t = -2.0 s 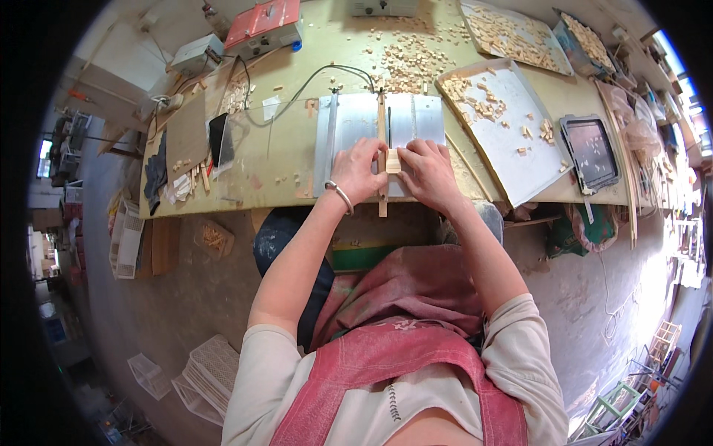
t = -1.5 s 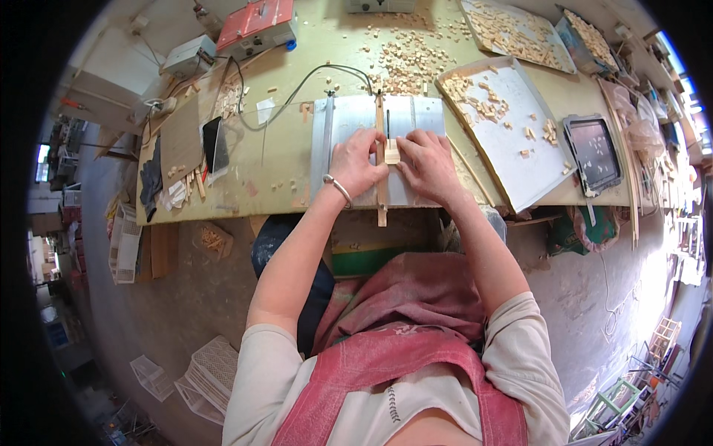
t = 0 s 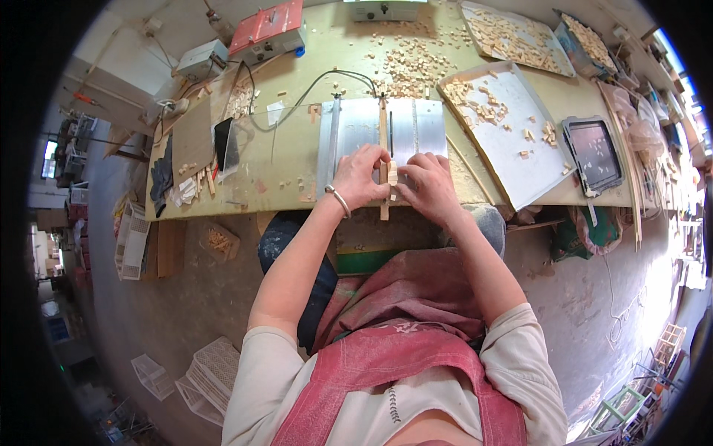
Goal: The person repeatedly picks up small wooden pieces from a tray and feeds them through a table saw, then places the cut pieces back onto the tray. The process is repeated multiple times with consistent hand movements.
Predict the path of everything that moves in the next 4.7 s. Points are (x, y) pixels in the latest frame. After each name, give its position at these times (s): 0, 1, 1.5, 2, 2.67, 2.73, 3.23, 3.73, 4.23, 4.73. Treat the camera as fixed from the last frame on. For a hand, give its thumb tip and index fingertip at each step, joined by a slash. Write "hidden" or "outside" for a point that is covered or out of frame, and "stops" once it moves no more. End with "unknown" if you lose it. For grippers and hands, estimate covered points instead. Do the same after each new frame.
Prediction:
first bunch of small wooden pieces: (392, 174) (392, 149) (392, 140) (391, 166) (389, 168) (389, 168) (390, 168) (391, 174) (400, 201) hidden
left hand: (387, 186)/(384, 162) (387, 161)/(384, 138) (386, 152)/(384, 131) (387, 175)/(384, 154) (383, 179)/(382, 157) (384, 179)/(382, 157) (384, 179)/(382, 157) (384, 185)/(385, 162) (393, 205)/(393, 191) (303, 224)/(303, 218)
right hand: (402, 186)/(401, 173) (399, 161)/(400, 147) (399, 152)/(399, 138) (402, 173)/(404, 160) (414, 158)/(415, 150) (413, 153)/(414, 145) (404, 147)/(404, 143) (403, 172)/(405, 168) (415, 197)/(413, 193) (477, 179)/(481, 176)

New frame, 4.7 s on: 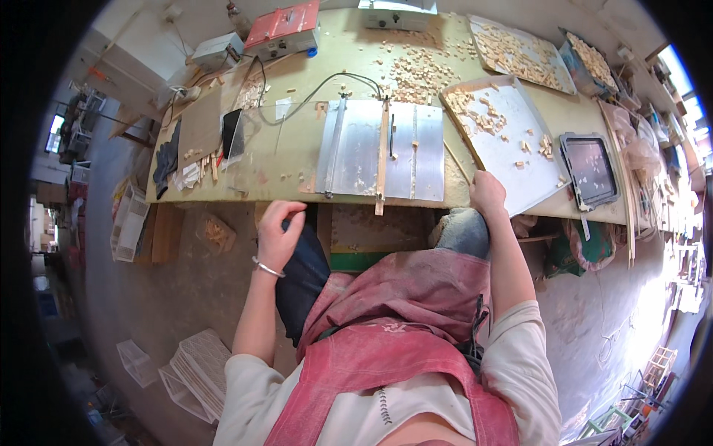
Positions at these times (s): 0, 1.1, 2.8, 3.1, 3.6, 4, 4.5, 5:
second bunch of small wooden pieces: hidden hidden (517, 157) (512, 156) (512, 156) (512, 156) (513, 153) (415, 177)
long thin wooden stick: (459, 166) (460, 129) (455, 160) stops
left hand: (300, 214)/(301, 209) (270, 232)/(268, 225) (265, 233)/(263, 223) (265, 233)/(263, 223) (267, 231)/(265, 223) (268, 233)/(266, 224) (268, 234)/(266, 225) (290, 227)/(287, 212)
right hand: (472, 186)/(476, 183) (479, 161)/(480, 161) (510, 154)/(520, 153) (544, 161)/(543, 152) (541, 161)/(539, 152) (525, 156)/(527, 155) (505, 155)/(523, 154) (423, 188)/(426, 165)

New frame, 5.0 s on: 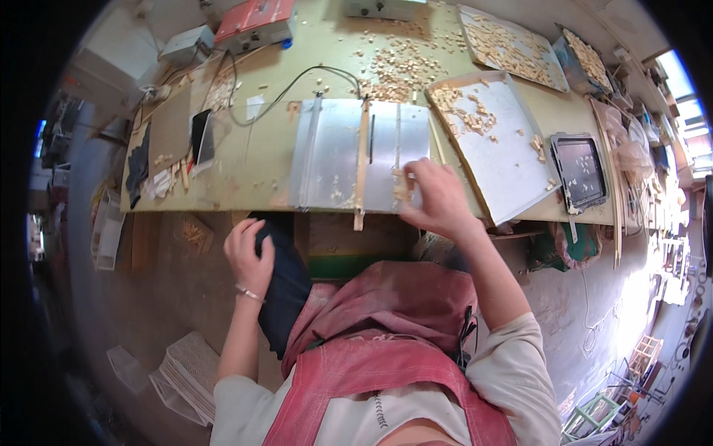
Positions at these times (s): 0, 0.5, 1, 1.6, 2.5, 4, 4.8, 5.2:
second bunch of small wooden pieces: (400, 185) (376, 191) (376, 190) (375, 189) (375, 189) (378, 153) (381, 168) (372, 182)
left hand: (267, 239)/(262, 223) (369, 208)/(362, 176) (368, 205)/(367, 174) (369, 207)/(369, 175) (370, 202)/(368, 177) (369, 168)/(365, 146) (366, 199)/(364, 178) (365, 195)/(364, 168)
right hand: (408, 197)/(413, 172) (385, 219)/(405, 173) (372, 219)/(398, 174) (371, 216)/(392, 175) (387, 208)/(393, 171) (386, 168)/(383, 147) (392, 180)/(392, 158) (380, 197)/(377, 173)

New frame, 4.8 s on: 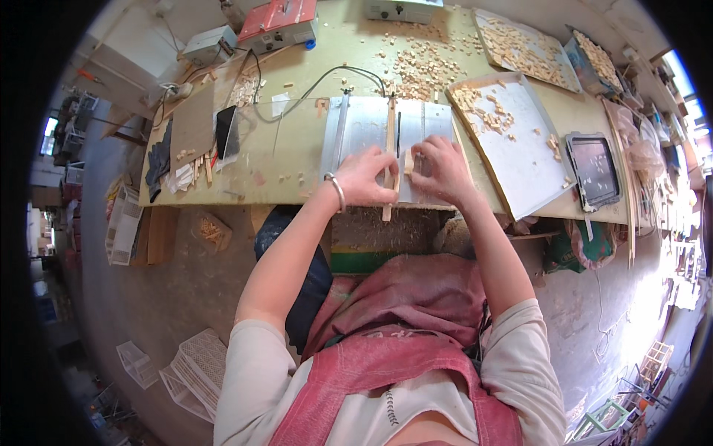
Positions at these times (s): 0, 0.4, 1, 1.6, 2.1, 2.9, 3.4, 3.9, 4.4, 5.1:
second bunch of small wooden pieces: (404, 164) (396, 178) (396, 171) (397, 156) (398, 143) (397, 174) (395, 175) (394, 174) (394, 173) (403, 216)
left hand: (390, 193)/(388, 173) (389, 190)/(388, 164) (390, 183)/(388, 160) (391, 168)/(389, 145) (391, 156)/(389, 132) (389, 189)/(387, 166) (391, 190)/(388, 166) (390, 190)/(387, 166) (391, 190)/(388, 167) (395, 215)/(393, 204)
right hand: (415, 175)/(415, 154) (403, 192)/(401, 168) (404, 184)/(402, 165) (403, 167)/(402, 151) (404, 154)/(404, 138) (407, 191)/(409, 169) (402, 192)/(400, 177) (407, 184)/(414, 170) (413, 176)/(415, 171) (427, 199)/(424, 193)

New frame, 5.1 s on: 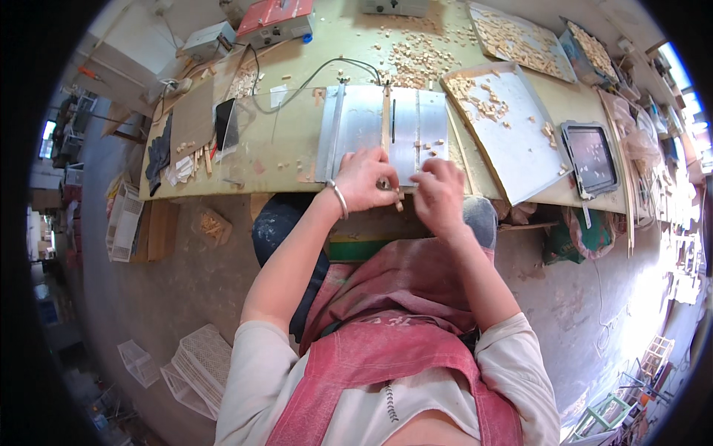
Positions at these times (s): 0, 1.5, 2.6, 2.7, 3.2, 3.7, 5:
third bunch of small wooden pieces: (549, 134) (549, 134) (549, 134) (549, 134) (551, 143) (542, 138) (528, 152)
long thin wooden stick: (460, 148) (473, 134) (466, 159) stops
large white-lined metal tray: (506, 128) (506, 128) (506, 128) (506, 128) (506, 144) stops
left hand: (391, 199)/(389, 189) (256, 238)/(248, 228) (258, 232)/(251, 221) stops
right hand: (423, 184)/(420, 177) (490, 158)/(492, 157) (507, 202)/(504, 201) (520, 189)/(520, 184) (535, 155)/(543, 148) (534, 147)/(540, 145) (532, 151)/(534, 149)

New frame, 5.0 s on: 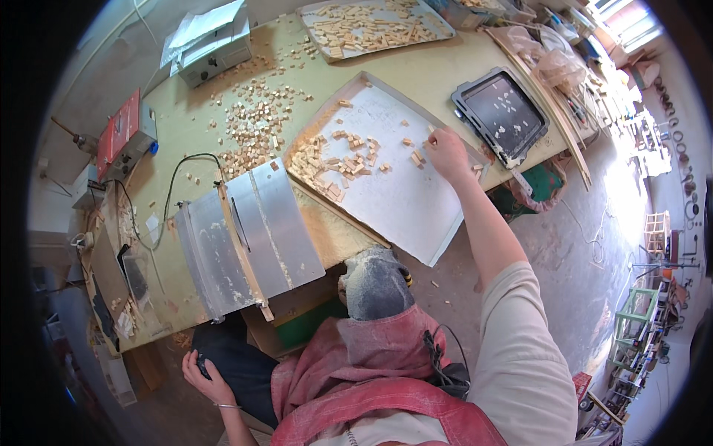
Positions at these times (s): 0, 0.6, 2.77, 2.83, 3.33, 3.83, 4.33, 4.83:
third bunch of small wooden pieces: (420, 156) (419, 153) (268, 268) (268, 268) (269, 267) (270, 268) (266, 271) (268, 266)
left hand: (205, 360)/(194, 352) (206, 362)/(195, 354) (218, 356)/(208, 351) (217, 358)/(206, 351) (278, 291)/(263, 268) (272, 281)/(261, 260) (275, 289)/(251, 263) (274, 281)/(260, 251)
right hand: (430, 144)/(432, 139) (423, 154)/(426, 147) (284, 274)/(268, 247) (285, 271)/(269, 244) (279, 259)/(270, 249) (279, 265)/(274, 254) (268, 259)/(258, 249) (277, 257)/(271, 250)

